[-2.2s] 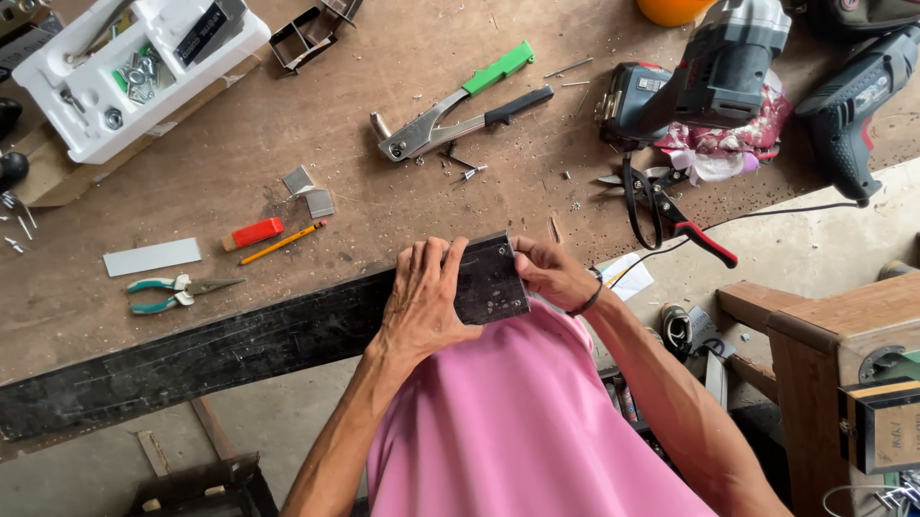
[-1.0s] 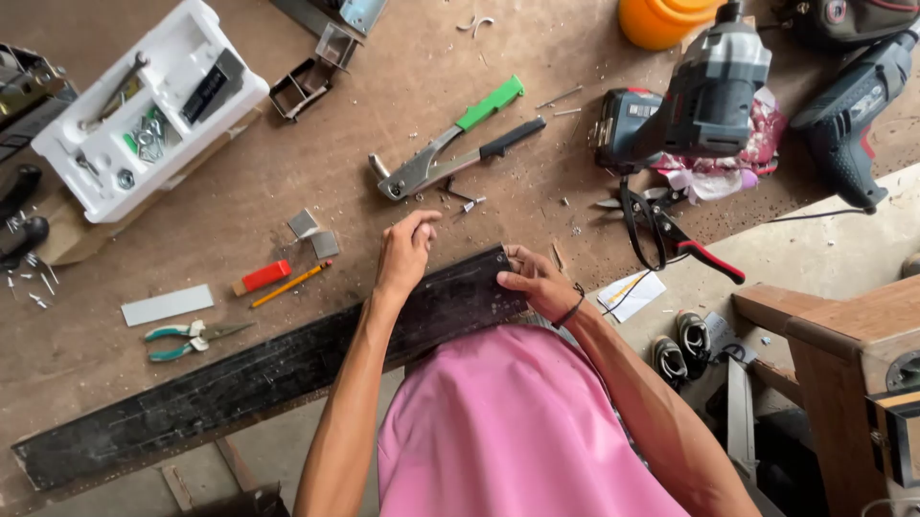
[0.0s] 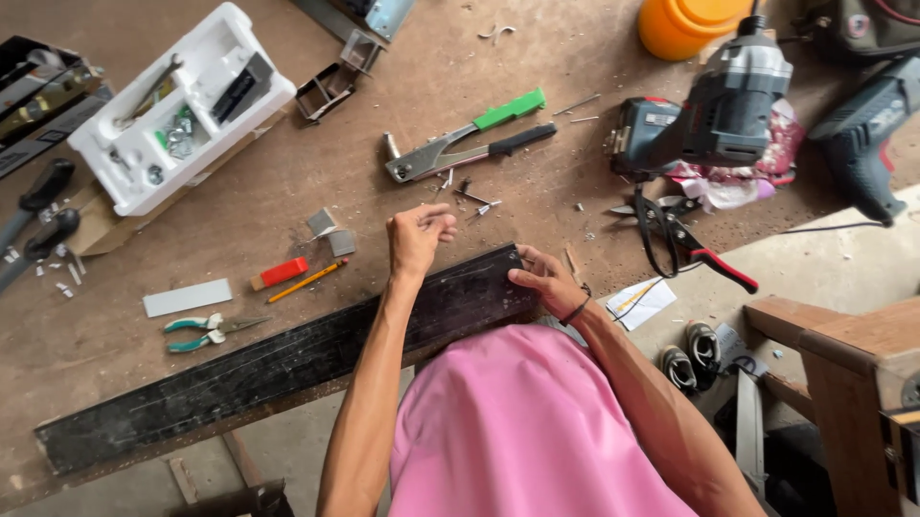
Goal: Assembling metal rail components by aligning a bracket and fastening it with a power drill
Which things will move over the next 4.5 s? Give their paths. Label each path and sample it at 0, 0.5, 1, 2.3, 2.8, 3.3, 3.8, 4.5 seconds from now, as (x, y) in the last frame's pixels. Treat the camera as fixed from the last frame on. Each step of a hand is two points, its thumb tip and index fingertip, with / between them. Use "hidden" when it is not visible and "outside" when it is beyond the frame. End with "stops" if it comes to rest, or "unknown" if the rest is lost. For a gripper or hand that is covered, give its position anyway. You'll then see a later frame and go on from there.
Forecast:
small grey metal bracket: hidden hidden hidden hidden (560, 252) (578, 253) (582, 255) (558, 292)
small silver rivet: (428, 221) hidden hidden hidden hidden (491, 286) (513, 292) (514, 290)
tiny metal washer: (591, 236) (591, 236) (591, 236) hidden hidden hidden hidden (518, 290)
left hand: (454, 218)/(456, 207) (560, 218)/(564, 216) (576, 233)/(586, 228) (568, 241)/(576, 238) (468, 238)/(471, 233) (492, 290)/(495, 280) (518, 294)/(518, 286) (516, 292)/(515, 287)
right hand: (507, 275)/(502, 252) (510, 273)/(507, 254) (511, 273)/(509, 252) (516, 274)/(514, 262) (537, 259)/(561, 242) (579, 264)/(591, 252) (576, 261)/(589, 252) (519, 297)/(522, 284)

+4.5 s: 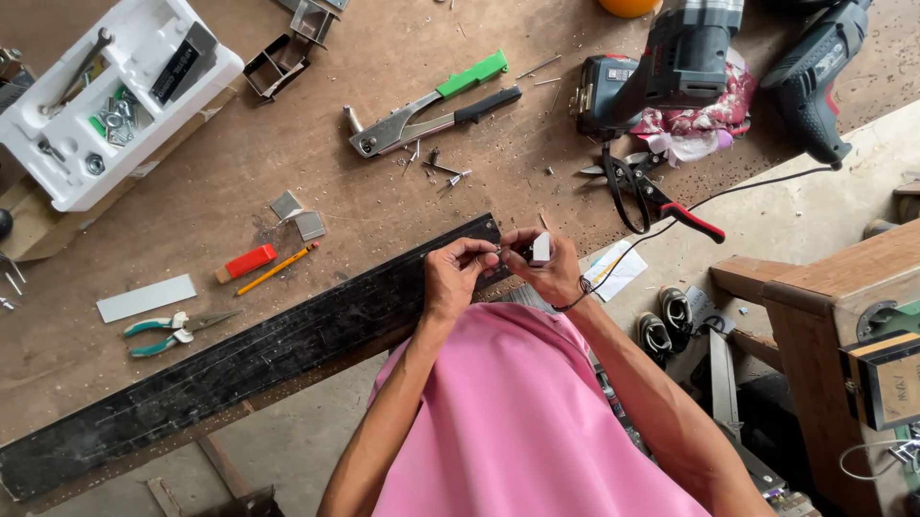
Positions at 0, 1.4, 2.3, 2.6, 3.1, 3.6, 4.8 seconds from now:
small grey metal bracket: (540, 248) (534, 262) (531, 244) (505, 241) hidden hidden hidden
left hand: (498, 253)/(496, 248) (486, 263)/(483, 263) (449, 214)/(446, 219) (450, 221)/(447, 225) (455, 220)/(449, 224) (458, 226)/(453, 229) (489, 242)/(481, 234)
right hand: (501, 257)/(504, 244) (488, 272)/(487, 258) (520, 218)/(503, 237) (514, 215)/(503, 224) (493, 230)/(475, 234) (499, 245)/(474, 232) (491, 253)/(466, 240)

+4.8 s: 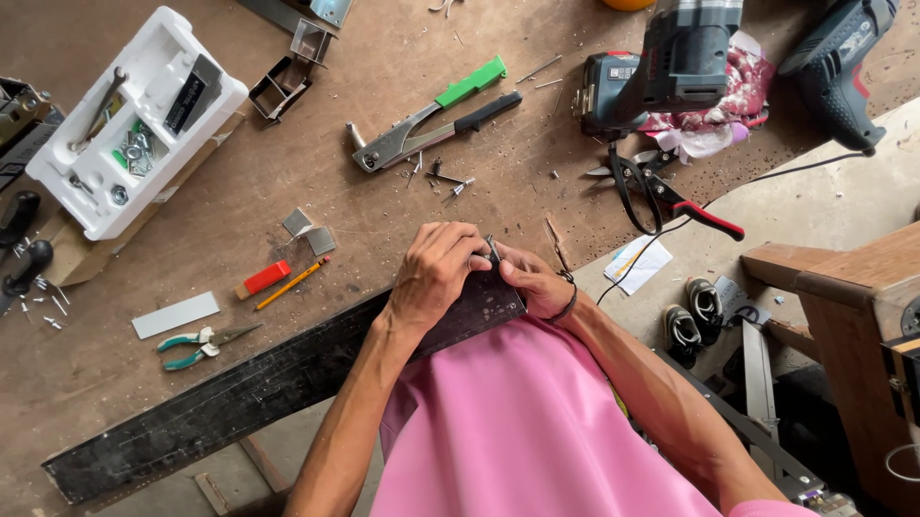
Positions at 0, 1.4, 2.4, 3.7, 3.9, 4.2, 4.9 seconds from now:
left hand: (492, 259)/(484, 251) (488, 258)/(496, 249) (486, 254)/(472, 216) (482, 251)/(480, 223) (483, 254)/(487, 232) (487, 255)/(461, 207) (483, 252)/(467, 210)
right hand: (498, 267)/(473, 253) (499, 255)/(482, 242) stops

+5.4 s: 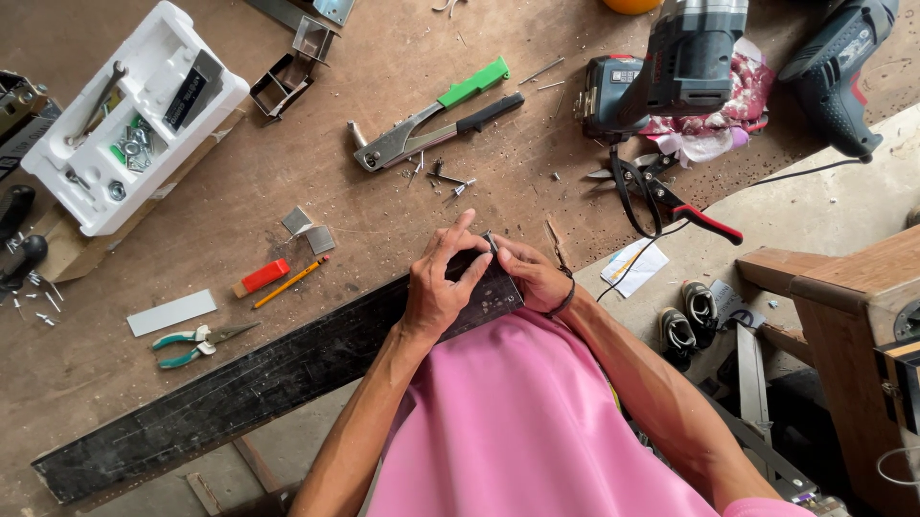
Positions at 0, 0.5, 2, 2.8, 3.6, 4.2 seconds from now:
left hand: (487, 252)/(471, 209) (483, 253)/(486, 232) (484, 251)/(476, 214) (487, 252)/(486, 230) (491, 247)/(475, 209) (488, 243)/(479, 208)

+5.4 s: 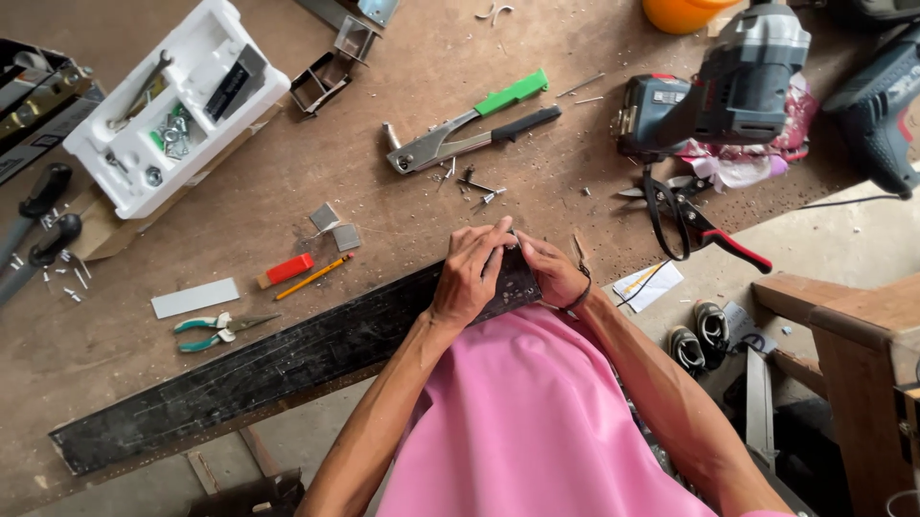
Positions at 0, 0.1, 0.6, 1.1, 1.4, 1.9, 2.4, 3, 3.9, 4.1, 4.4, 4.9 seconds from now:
small silver rivet: (444, 177) (444, 177) (444, 177) (444, 177) (444, 177) (444, 177) (456, 209) (472, 250) (569, 276) (581, 278) (590, 275) (560, 279)
left hand: (512, 247)/(510, 214) (515, 251)/(504, 209) (516, 304)/(493, 214) (512, 292)/(492, 214) (514, 291)/(494, 215) (493, 245)/(481, 205) (438, 191)/(440, 189) (473, 254)/(473, 252) (564, 278)/(562, 276) (583, 282)/(579, 281) (546, 254)/(531, 237) (513, 297)/(504, 234)
right hand: (523, 247)/(505, 232) (521, 244)/(497, 228) (516, 250)/(503, 235) (514, 250)/(515, 224) (512, 251)/(515, 227) (531, 257)/(531, 237) (582, 199)/(591, 189) (572, 242)/(567, 233) (570, 280)/(566, 266) (578, 277)/(576, 274) (585, 267)/(579, 275) (556, 269)/(550, 280)

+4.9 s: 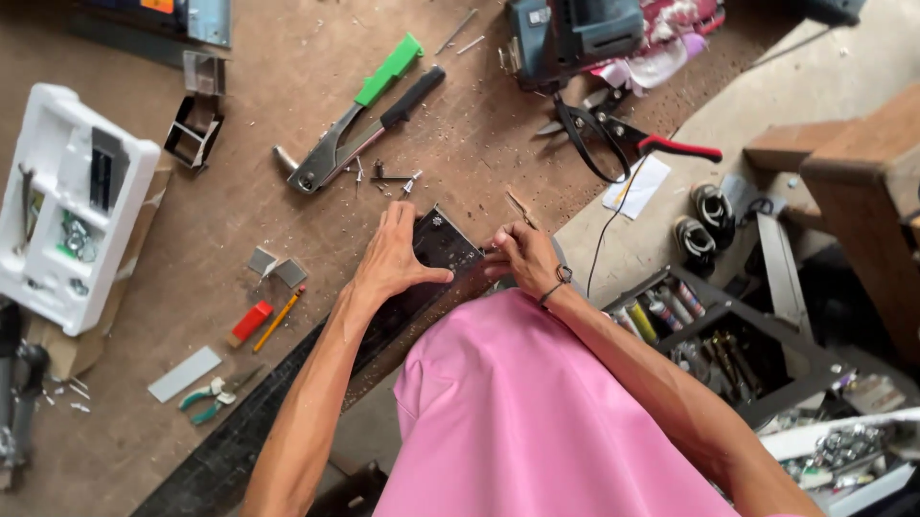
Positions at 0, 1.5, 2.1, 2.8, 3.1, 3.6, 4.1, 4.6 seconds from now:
long black metal rail: (295, 395) (309, 391) (321, 391) (325, 372) (328, 366) (336, 365) stops
small silver rivet: (437, 220) (434, 248) (437, 260) (427, 249) (429, 247) (434, 250) stops
small silver rivet: (489, 247) (488, 293) (503, 292) (475, 290) (472, 291) (458, 291) hidden hidden
left hand: (450, 281)/(421, 219) (463, 278)/(443, 249) (477, 261)/(470, 256) (457, 257)/(465, 248) (455, 255)/(465, 249) (457, 260)/(467, 255) (459, 263)/(464, 259) (451, 262)/(453, 256)
right hand: (484, 237)/(484, 248) (494, 286)/(482, 290) (511, 286)/(501, 293) (479, 296)/(481, 286) (478, 293)/(479, 288) (464, 295)/(467, 286) stops

